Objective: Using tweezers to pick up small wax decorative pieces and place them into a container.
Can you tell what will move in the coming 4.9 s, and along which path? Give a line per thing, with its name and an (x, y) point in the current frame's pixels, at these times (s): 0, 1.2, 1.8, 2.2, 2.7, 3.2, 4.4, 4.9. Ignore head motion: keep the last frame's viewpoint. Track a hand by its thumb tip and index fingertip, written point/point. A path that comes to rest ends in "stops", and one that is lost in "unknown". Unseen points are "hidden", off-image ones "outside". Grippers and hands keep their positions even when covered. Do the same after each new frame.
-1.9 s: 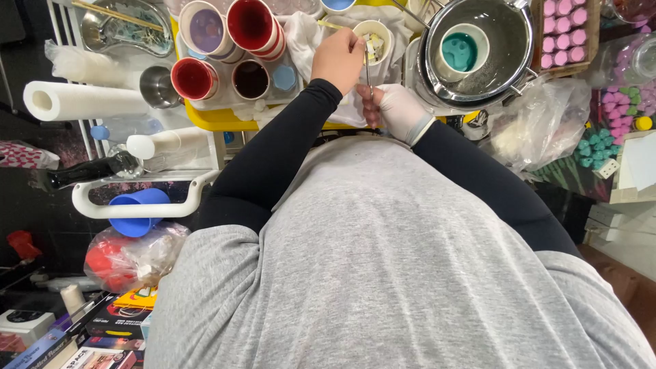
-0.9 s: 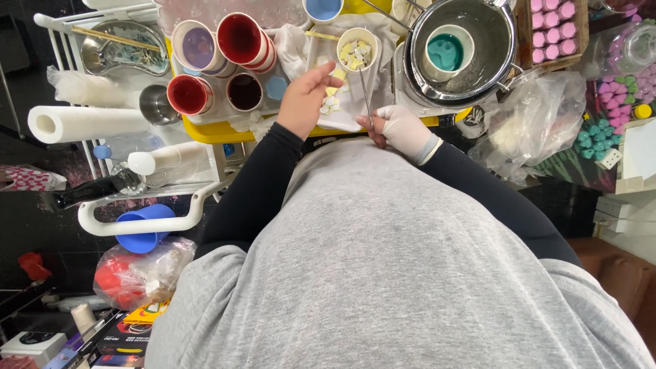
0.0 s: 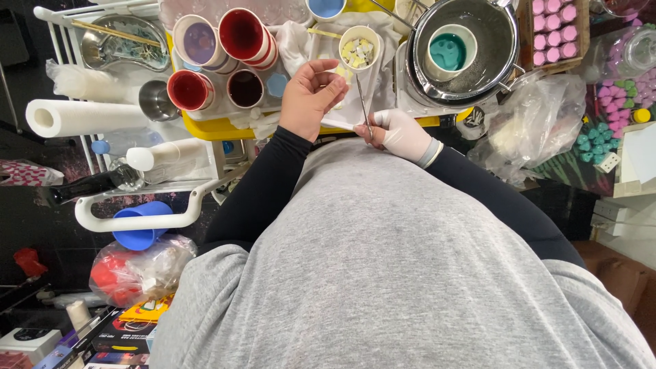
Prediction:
small white wax piece: (340, 72) (349, 69) (360, 74) (361, 74) (364, 63) (366, 63) hidden hidden
left hand: (339, 82)/(336, 65) (339, 71)/(323, 53) (346, 77)/(326, 64) (349, 78)/(328, 65) (353, 66)/(331, 59) (357, 61)/(336, 51) (347, 94)/(340, 80) (343, 94)/(337, 81)
right hand: (358, 128)/(365, 141) (355, 127)/(365, 139) (353, 126)/(364, 137) (353, 126)/(364, 137) (355, 107)/(365, 128) (358, 99)/(368, 116) (358, 121)/(370, 135) (360, 121)/(369, 134)

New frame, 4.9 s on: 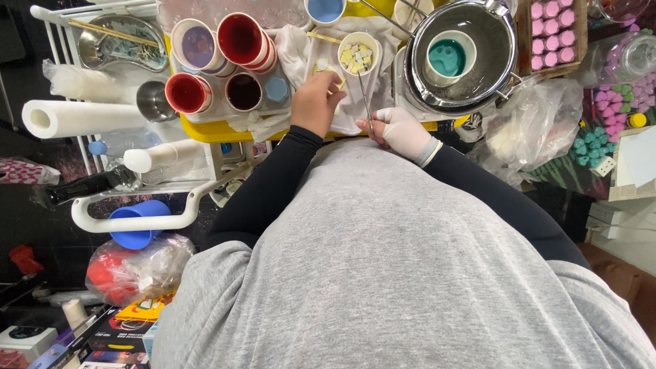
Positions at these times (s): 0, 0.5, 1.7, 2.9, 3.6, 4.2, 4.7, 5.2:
small white wax piece: (339, 87) (341, 77) (353, 79) (348, 76) (335, 63) (355, 104) (351, 105) (347, 74)
left hand: (343, 95)/(337, 83) (335, 84)/(334, 66) (344, 84)/(328, 65) (354, 78)/(332, 41) (333, 64)/(337, 52) (347, 104)/(353, 99) (344, 104)/(344, 108) (338, 77)/(340, 80)
right hand: (361, 123)/(369, 136) (351, 131)/(359, 139) (352, 131)/(357, 136) (354, 124)/(364, 136) (355, 125)/(365, 138) (356, 109)/(356, 111) (359, 110)/(358, 111) (353, 132)/(364, 140)

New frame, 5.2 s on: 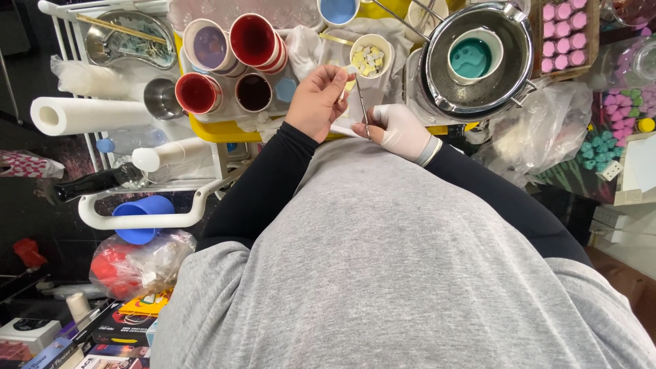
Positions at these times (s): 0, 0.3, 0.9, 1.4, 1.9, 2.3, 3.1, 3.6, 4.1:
small metal scissors: (362, 105) (362, 103) (362, 102) (362, 99) (371, 90) (372, 90) (370, 91) (363, 95) (363, 102)
small white wax piece: (351, 71) (354, 76) (354, 77) (355, 74) (365, 62) (368, 55) hidden hidden hidden
small white wax piece: hidden hidden hidden hidden hidden hidden hidden (348, 105) (338, 67)
left hand: (341, 73)/(344, 77) (348, 80)/(349, 84) (348, 80)/(347, 82) (349, 76)/(349, 79) (361, 62)/(361, 66) (366, 55)/(356, 56) (345, 70)/(339, 53) (342, 97)/(345, 99) (329, 73)/(334, 69)
right hand: (356, 129)/(366, 137) (356, 128)/(365, 135) (356, 126)/(364, 134) (355, 122)/(372, 137) (365, 98)/(376, 114) (366, 100)/(376, 120) (358, 106)/(354, 118) (356, 114)/(357, 117) (354, 122)/(357, 131)

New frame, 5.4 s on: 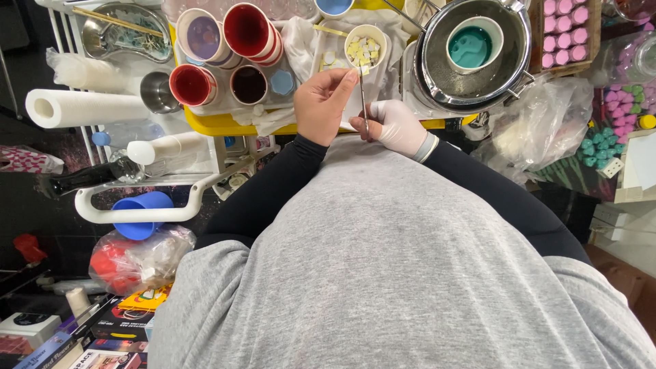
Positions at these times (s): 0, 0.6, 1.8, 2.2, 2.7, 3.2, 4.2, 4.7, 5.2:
small metal scissors: (363, 99) (369, 85) (370, 92) (368, 91) (368, 90) (373, 87) (362, 101) stops
small white wax piece: hidden hidden hidden hidden (340, 86) (360, 112) (354, 61) (362, 72) (361, 70)
left hand: (351, 77)/(355, 73) (362, 58)/(363, 61) (341, 111)/(340, 96) (341, 106)/(335, 94) (343, 92)/(336, 80) (357, 120)/(355, 113) (348, 63)/(350, 68) (353, 71)/(351, 77) (352, 68)/(351, 76)
right hand: (354, 122)/(363, 133) (363, 96)/(370, 116) (361, 107)/(374, 127) (359, 109)/(371, 125) (360, 109)/(368, 125) (366, 107)/(360, 117) (357, 133)/(365, 136) (358, 131)/(366, 134) (356, 127)/(366, 138)

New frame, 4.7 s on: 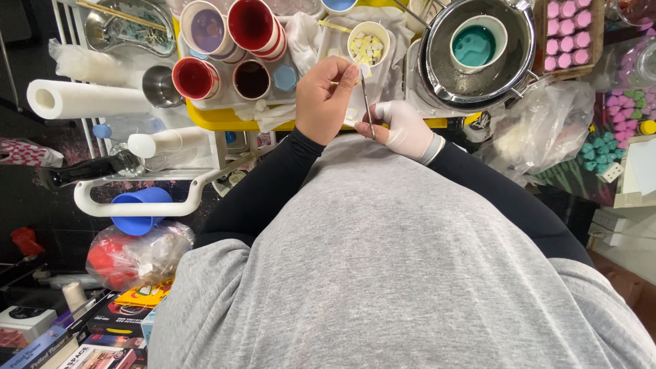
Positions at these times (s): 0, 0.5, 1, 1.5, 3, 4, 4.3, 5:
small metal scissors: (365, 99) (364, 98) (366, 98) (361, 111) (379, 89) (370, 99) stops
small white wax piece: (364, 70) (363, 68) (366, 73) (350, 84) (356, 103) (371, 69) stops
left hand: (355, 69)/(354, 76) (354, 66)/(353, 74) (356, 71)/(354, 76) (351, 90)/(345, 58) (345, 99)/(347, 108) (362, 70)/(356, 78) stops
right hand: (360, 129)/(368, 133) (358, 126)/(368, 137) (359, 126)/(364, 134) (362, 134)/(375, 141) (364, 109)/(367, 111) (362, 126)/(370, 132) stops

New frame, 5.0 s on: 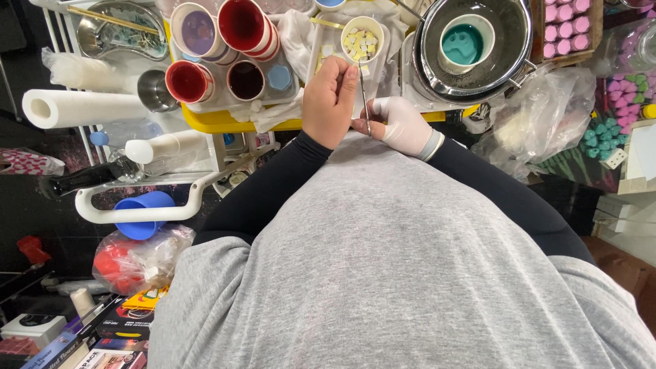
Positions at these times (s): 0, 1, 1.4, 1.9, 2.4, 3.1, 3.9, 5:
small metal scissors: (364, 98) (367, 81) (371, 81) (373, 89) (368, 89) (377, 80) (370, 94) (369, 95)
small white wax piece: (364, 69) (366, 56) (362, 38) hidden hidden hidden hidden hidden
small white wax piece: hidden hidden hidden hidden hidden (359, 105) (344, 73) (369, 65)
left hand: (354, 69)/(349, 79) (361, 52)/(355, 60) (361, 43)/(353, 50) (328, 43)/(341, 39) (333, 83)/(331, 57) (341, 110)/(355, 96) (338, 75)/(340, 82) (359, 64)/(356, 76)
right hand: (357, 125)/(364, 130) (360, 94)/(374, 114) (364, 92)/(376, 111) (365, 104)/(382, 124) (362, 110)/(376, 127) (367, 99)/(362, 117) (359, 115)/(365, 125) (359, 119)/(371, 129)

